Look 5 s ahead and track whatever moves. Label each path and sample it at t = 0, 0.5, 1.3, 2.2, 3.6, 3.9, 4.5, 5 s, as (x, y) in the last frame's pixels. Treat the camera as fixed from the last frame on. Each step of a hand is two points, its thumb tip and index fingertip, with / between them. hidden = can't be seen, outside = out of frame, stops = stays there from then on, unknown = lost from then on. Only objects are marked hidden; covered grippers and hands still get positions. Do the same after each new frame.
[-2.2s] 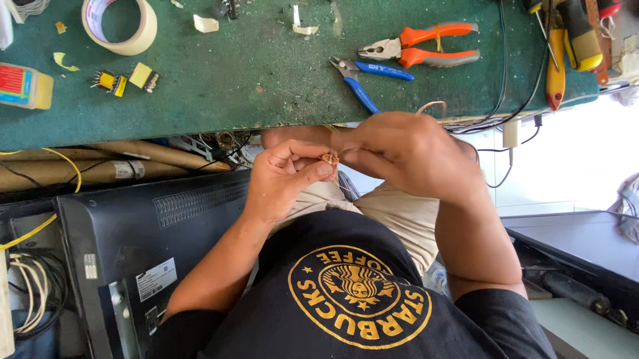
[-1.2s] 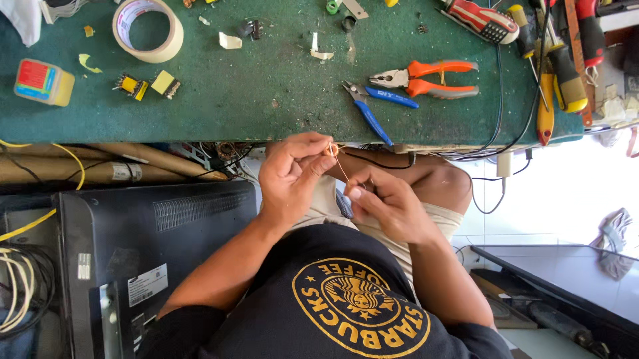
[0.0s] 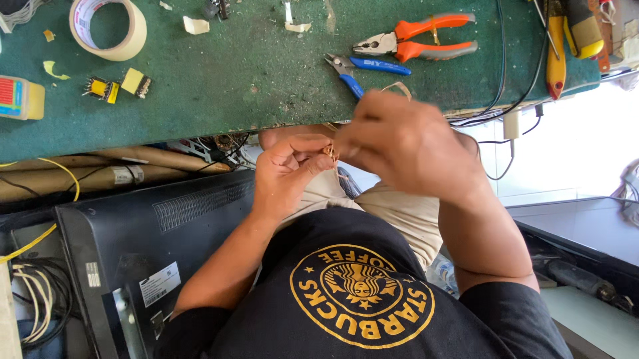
small copper-wound toroid coil: (330, 153) (328, 150) (289, 138) (301, 230) (314, 180) (311, 167) (287, 167) (282, 163)
thin copper wire: (397, 85) (326, 131) (305, 51) (337, 194) (332, 188) (329, 181) (348, 157) (317, 165)
black metal tweezers: hidden hidden hidden (331, 242) (352, 196) (354, 169) (358, 112) (362, 58)
left hand: (330, 164)/(325, 145) (325, 167)/(319, 150) (291, 147)/(265, 138) (312, 241)/(294, 213) (316, 182)/(307, 183) (311, 171)/(299, 169) (291, 176)/(289, 157) (286, 173)/(272, 154)
right hand: (345, 146)/(337, 147) (331, 128)/(332, 112) (298, 146)/(302, 147) (316, 242)/(317, 252) (327, 207)/(344, 206) (333, 211)/(338, 214) (442, 139)/(449, 135) (361, 65)/(354, 36)

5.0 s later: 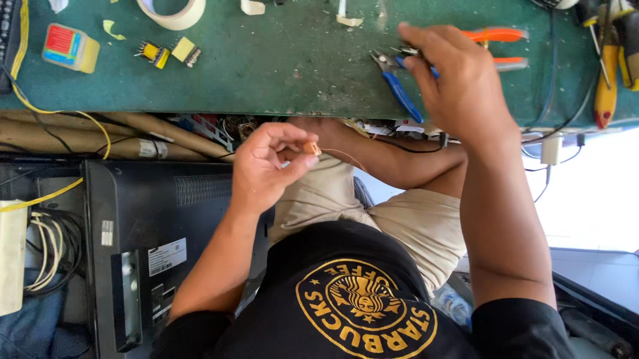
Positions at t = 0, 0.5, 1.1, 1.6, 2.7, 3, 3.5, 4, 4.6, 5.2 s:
small copper-wound toroid coil: (312, 149) (345, 170) (344, 167) (334, 161) (338, 166) (312, 150) (326, 154) (347, 170) (352, 182) (347, 180)
thin copper wire: (346, 156) (380, 234) (362, 167) (356, 159) (352, 81) (320, 66) (391, 165) (353, 140) (324, 188) (335, 146)
black metal tweezers: (411, 53) (421, 74) stops
left hand: (314, 160)/(303, 138) (342, 178)/(343, 159) (345, 180)/(342, 158) (340, 173)/(336, 152) (339, 177)/(328, 162) (317, 160)/(304, 149) (328, 165)/(316, 152) (348, 170)/(343, 165) (355, 192)/(342, 163) (353, 185)/(336, 166)
right hand: (409, 60)/(407, 29) (361, 172)/(357, 169) (372, 172)/(373, 168) (368, 170)/(373, 164) (355, 175)/(355, 172) (368, 201)/(360, 207) (470, 170)/(473, 165) (354, 195)/(358, 184) (363, 180)/(358, 184) (361, 191)/(366, 177)

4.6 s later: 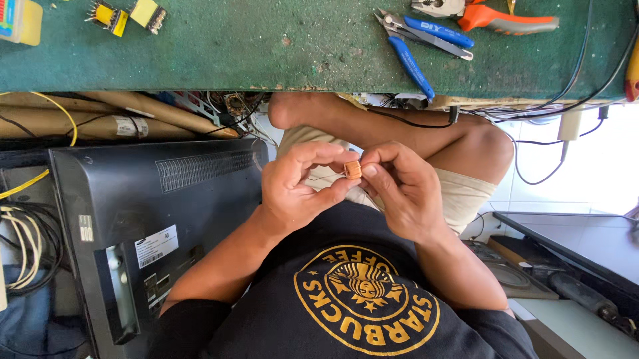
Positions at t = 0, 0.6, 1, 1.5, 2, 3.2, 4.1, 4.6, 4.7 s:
small copper-wound toroid coil: (352, 170) (347, 167) (350, 172) (338, 159) (311, 152) (318, 147) (333, 148) (323, 149) (324, 149)
thin copper wire: (321, 177) (333, 129) (332, 121) (249, 161) (306, 174) (368, 110) (292, 113) (268, 129) (263, 132)
black metal tweezers: (430, 39) (430, 39) (430, 39) (430, 39) (409, 34) (359, 162) (360, 161) (437, 108) (439, 98)
left hand: (357, 181)/(342, 149) (354, 174)/(335, 154) (356, 171)/(340, 162) (344, 169)/(327, 152) (318, 164)/(303, 146) (332, 153)/(308, 125) (337, 148)/(331, 146) (329, 152)/(322, 141) (328, 149)/(321, 137)
right hand: (365, 167)/(359, 170) (362, 179)/(368, 163) (362, 179)/(368, 165) (360, 180)/(367, 149) (405, 67)/(425, 47) (357, 167)/(358, 153) (353, 167)/(355, 153) (431, 129)/(424, 122) (433, 112)/(436, 100)

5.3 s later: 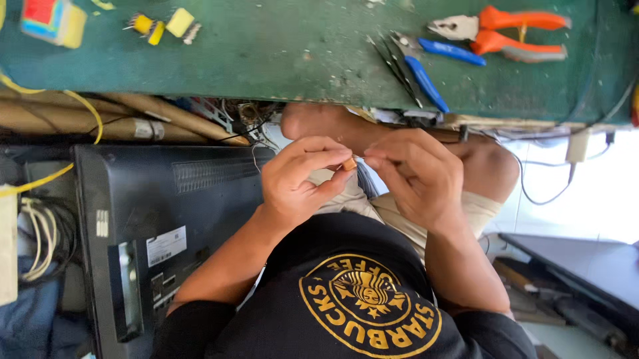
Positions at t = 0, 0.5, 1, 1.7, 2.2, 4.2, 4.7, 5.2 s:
small copper-wound toroid coil: (348, 164) (351, 168) (360, 170) (348, 174) (358, 181) hidden (356, 169) (357, 181)
thin copper wire: (256, 155) (362, 148) (366, 161) (358, 172) (267, 161) hidden (379, 152) (331, 231)
left hand: (353, 165)/(351, 153) (356, 174)/(351, 156) (363, 175)/(358, 158) (353, 184)/(345, 160) (359, 181)/(359, 169) unknown
right hand: (367, 160)/(367, 154) (371, 165)/(375, 155) (372, 156)/(369, 156) (364, 171)/(365, 168) (364, 172)/(363, 175) unknown

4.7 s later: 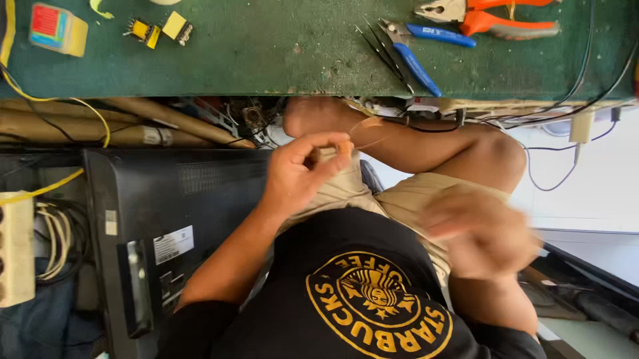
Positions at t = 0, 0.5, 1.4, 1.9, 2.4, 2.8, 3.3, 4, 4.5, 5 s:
small copper-wound toroid coil: (344, 148) (346, 159) (358, 164) (353, 157) (349, 159) (334, 149) (339, 143) (334, 153) (363, 172) (381, 158)
thin copper wire: (367, 130) (320, 207) (339, 207) (335, 199) (363, 178) (364, 174) (382, 133) (355, 158) (275, 173) (362, 176)
left hand: (346, 152)/(344, 136) (356, 175)/(349, 144) (356, 174)/(352, 150) (356, 164)/(349, 143) (352, 162)/(353, 145) (336, 159)/(336, 142) (342, 153)/(339, 135) (335, 159)/(334, 142) (363, 187)/(361, 158) (347, 188)/(344, 179)
right hand: (446, 218)/(438, 222) (363, 163)/(362, 155) (376, 160)/(374, 161) (370, 158)/(375, 143) (370, 185)/(368, 183) (410, 174)/(407, 170) (449, 176)/(443, 178) (394, 168)/(391, 157) (369, 176)/(370, 159) (375, 166)/(370, 153)

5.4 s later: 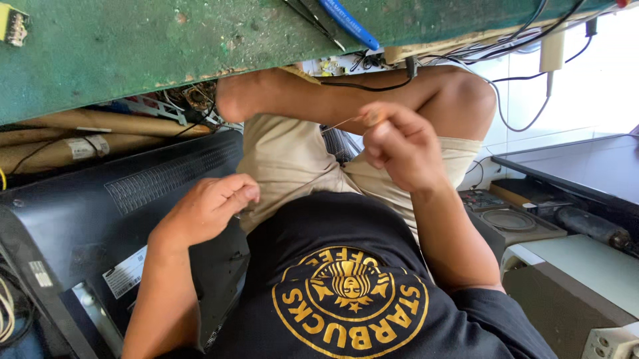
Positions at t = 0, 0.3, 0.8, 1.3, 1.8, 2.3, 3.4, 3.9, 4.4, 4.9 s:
small copper-wound toroid coil: (373, 117) (326, 166) (307, 178) (302, 179) (302, 179) (296, 175) (296, 167) (299, 163) (296, 164) (280, 148)
thin copper wire: (334, 126) (270, 201) (320, 212) (284, 184) (312, 178) (278, 181) (203, 134) (212, 144) (311, 176) (266, 158)
left hand: (253, 187)/(252, 200) (249, 205)/(217, 155) (305, 195)/(301, 157) (311, 192)/(297, 164) (305, 191)/(296, 166) (298, 184)/(291, 164) (302, 162)/(297, 152) (299, 166)/(297, 151) (299, 170)/(296, 156) (285, 161)/(282, 146)
right hand: (374, 128)/(369, 120) (325, 180)/(316, 153) (304, 191)/(309, 168) (316, 176)/(308, 173) (318, 176)/(311, 176) (315, 177)/(312, 174) (307, 188)/(307, 169) (307, 191)/(315, 186) (333, 177)/(330, 182) (464, 105)/(458, 103)

